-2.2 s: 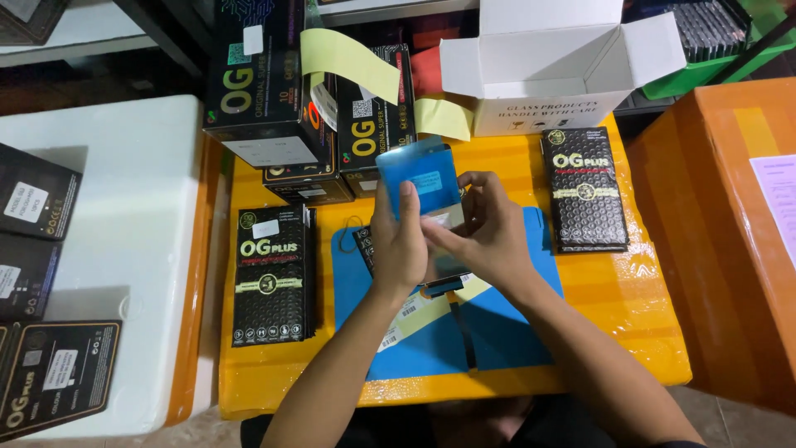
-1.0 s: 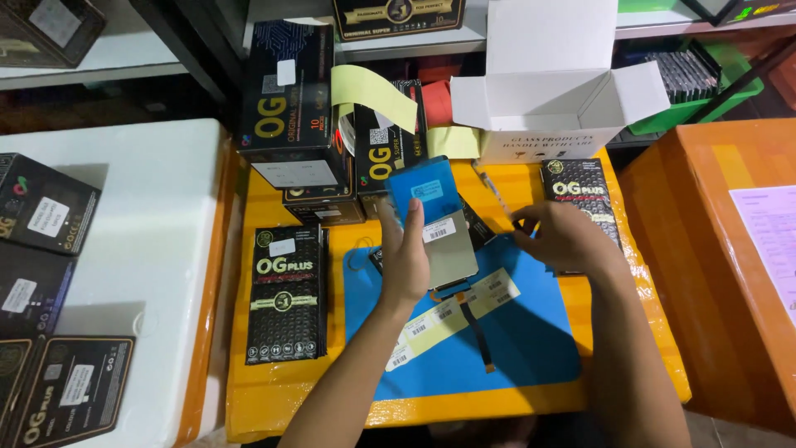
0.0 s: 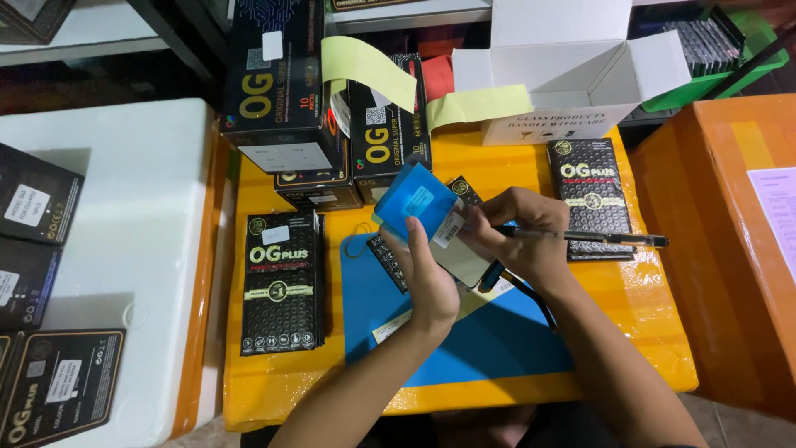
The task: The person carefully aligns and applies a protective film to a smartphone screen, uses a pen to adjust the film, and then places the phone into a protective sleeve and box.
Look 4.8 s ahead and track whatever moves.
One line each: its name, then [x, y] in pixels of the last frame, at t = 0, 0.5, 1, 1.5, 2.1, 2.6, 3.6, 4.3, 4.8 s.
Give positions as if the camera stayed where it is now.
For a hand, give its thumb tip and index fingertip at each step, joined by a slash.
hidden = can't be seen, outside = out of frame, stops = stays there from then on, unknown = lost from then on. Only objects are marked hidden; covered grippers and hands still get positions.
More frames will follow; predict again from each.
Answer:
phone screen with blue backing film: [445, 233] [442, 233] [443, 233] [441, 231] [443, 230] [441, 228] [471, 214] [461, 206] [450, 196]
pen with black grip: [572, 236] [560, 244] [561, 243] [561, 241] [561, 242] [555, 245] [518, 180] stops
left hand: [414, 208]/[381, 224] [410, 207]/[379, 223] [411, 202]/[379, 218] [407, 199]/[374, 212] [415, 217]/[383, 228] [411, 213]/[384, 226] [446, 197]/[442, 172] [436, 200]/[433, 166] [421, 191]/[419, 160]
right hand: [462, 214]/[472, 216] [463, 218]/[475, 228] [465, 215]/[478, 228] [469, 212]/[482, 226] [470, 213]/[483, 228] [471, 210]/[484, 227] [514, 220]/[529, 220] [491, 208]/[483, 186] [488, 253]/[478, 165]

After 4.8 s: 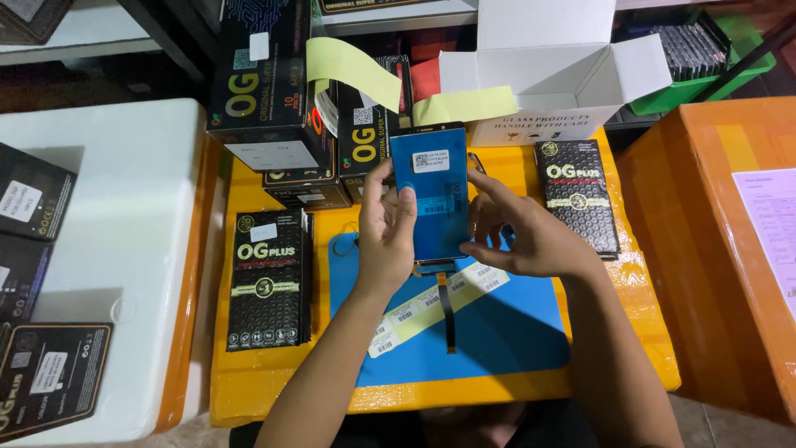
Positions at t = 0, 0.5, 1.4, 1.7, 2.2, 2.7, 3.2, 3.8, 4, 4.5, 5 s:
phone screen with blue backing film: [433, 194] [449, 183] [445, 211] [428, 189] [472, 224] [473, 217] [464, 222] [465, 206] [463, 202] [471, 228] [455, 223]
left hand: [403, 189]/[402, 158] [447, 236]/[398, 141] [427, 217]/[439, 170] [434, 213]/[413, 151] [463, 240]/[488, 200] [467, 229]/[480, 202] [457, 213]/[464, 217] [461, 215]/[438, 195] [469, 228]/[446, 186] [472, 229]/[462, 213] [461, 218]/[441, 171]
right hand: [471, 251]/[460, 164] [497, 215]/[485, 161] [474, 214]/[459, 195] [456, 234]/[441, 185] [478, 203]/[483, 151] [475, 199]/[489, 134] [450, 243]/[442, 180] [489, 199]/[484, 149] [472, 238]/[469, 177] [459, 309]/[435, 221] [445, 241]/[420, 212]

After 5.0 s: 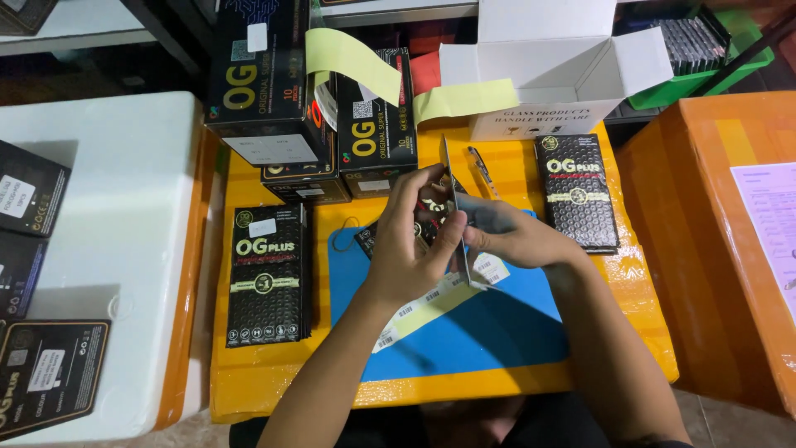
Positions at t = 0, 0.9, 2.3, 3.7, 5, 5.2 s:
phone screen with blue backing film: [458, 218] [564, 153] [524, 138] hidden hidden hidden
black OG Plus sleeve: [420, 224] [427, 220] [426, 206] [575, 191] [597, 195] [597, 195]
black OG Plus sleeve with white sticker: [265, 274] [265, 274] [265, 274] [265, 274] [429, 233] [422, 229]
black phone screen with printed OG Plus film: hidden hidden hidden hidden [485, 207] [519, 164]
left hand: [464, 213]/[444, 166] [466, 223]/[449, 195] [479, 219]/[426, 150] [333, 205]/[251, 180] [473, 241]/[497, 183] [464, 237]/[473, 167]
right hand: [448, 236]/[421, 207] [572, 162]/[546, 110] [551, 142]/[593, 108] [595, 146]/[619, 132] [495, 218]/[480, 211] [569, 130]/[564, 139]

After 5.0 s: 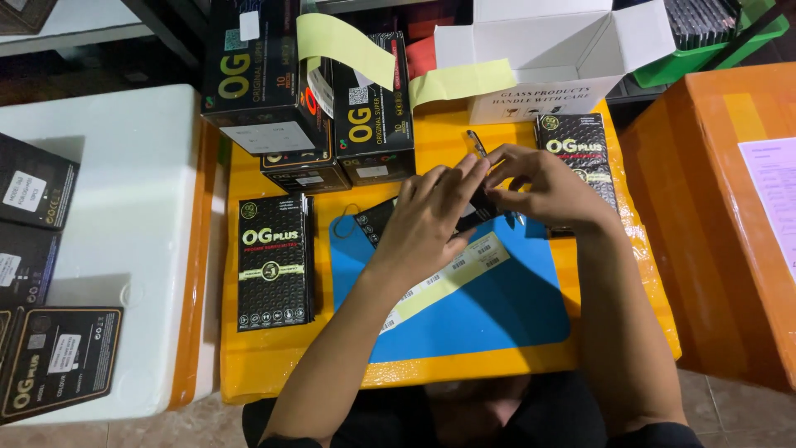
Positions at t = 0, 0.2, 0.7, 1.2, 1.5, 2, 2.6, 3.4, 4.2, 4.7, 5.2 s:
black OG Plus sleeve with white sticker: [425, 217] [419, 214] [411, 234] stops
black phone screen with printed OG Plus film: [483, 190] [516, 146] [468, 138] [434, 136] [444, 141] [442, 139] [453, 124] [451, 132] [415, 122] [413, 124] [426, 127]
left hand: [471, 225]/[491, 165] [463, 221]/[467, 149] [453, 176]/[432, 148] [399, 163]/[389, 142] [428, 181]/[403, 126] [426, 183]/[416, 155] [441, 183]/[429, 150] [436, 200]/[424, 153] [375, 167]/[352, 125] [375, 166]/[347, 124] [399, 174]/[372, 110]
right hand: [492, 201]/[477, 194] [566, 110]/[562, 119] [530, 117]/[516, 132] [501, 147]/[501, 138] [510, 128]/[515, 125] [472, 189]/[475, 188] [552, 146]/[554, 146] [563, 137]/[561, 133] [500, 173]/[504, 180] [493, 182]/[495, 182] [516, 151]/[516, 159]

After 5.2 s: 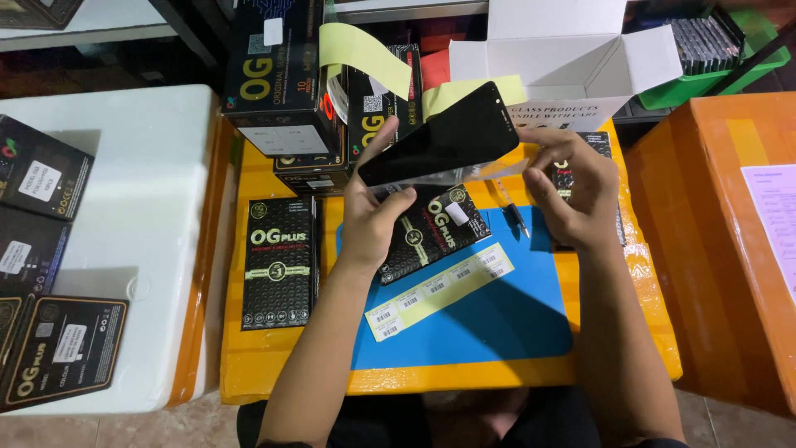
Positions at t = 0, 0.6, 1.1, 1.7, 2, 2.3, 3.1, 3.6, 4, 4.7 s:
black phone screen with printed OG Plus film: [440, 137] [471, 211] [474, 204] [465, 205] [465, 202] [465, 202] [474, 189] [465, 136] [474, 135] [473, 150]
left hand: [411, 182]/[388, 118] [446, 195]/[463, 182] [431, 177]/[435, 195] [403, 172]/[415, 184] [401, 171]/[414, 178] [410, 167]/[417, 179] [438, 171]/[452, 172] [443, 189]/[442, 152] [445, 208]/[433, 151] [455, 207]/[452, 164]
right hand: [528, 163]/[527, 171] [538, 158]/[540, 170] [552, 143]/[549, 157] [549, 190]/[551, 197] [553, 163]/[547, 173] [553, 150]/[546, 163] [560, 145]/[558, 157] [556, 138]/[555, 146] [585, 146]/[586, 153] [586, 134]/[583, 140]

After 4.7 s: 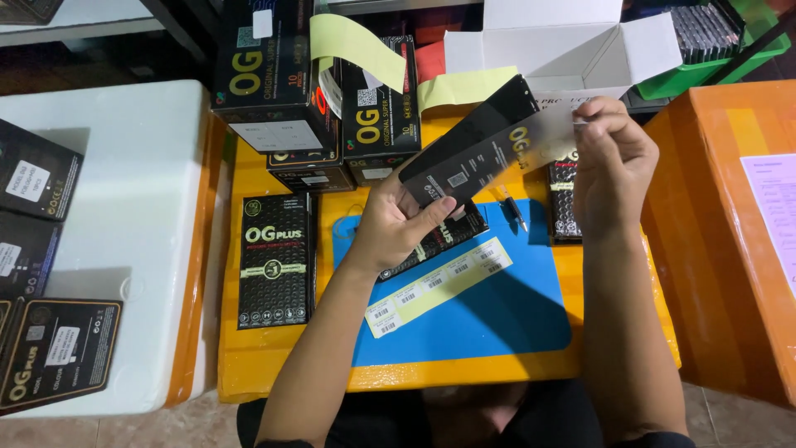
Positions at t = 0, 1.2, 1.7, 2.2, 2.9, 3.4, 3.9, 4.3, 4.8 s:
black phone screen with printed OG Plus film: [469, 146] [465, 143] [466, 148] [461, 154] [476, 161] [453, 148] [453, 149] [482, 158] [473, 150]
left hand: [451, 204]/[448, 159] [439, 196]/[438, 155] [436, 191]/[434, 151] [438, 185]/[441, 162] [455, 188]/[454, 167] [422, 169]/[424, 150] [419, 169]/[426, 149] [443, 182]/[447, 161] [453, 193]/[449, 162]
right hand: [585, 128]/[581, 134] [507, 153]/[490, 145] [532, 127]/[539, 115] [510, 150]/[511, 149] [567, 139]/[562, 144] [518, 157]/[510, 125] [484, 202]/[459, 165] [542, 149]/[545, 88] [483, 157]/[474, 134]

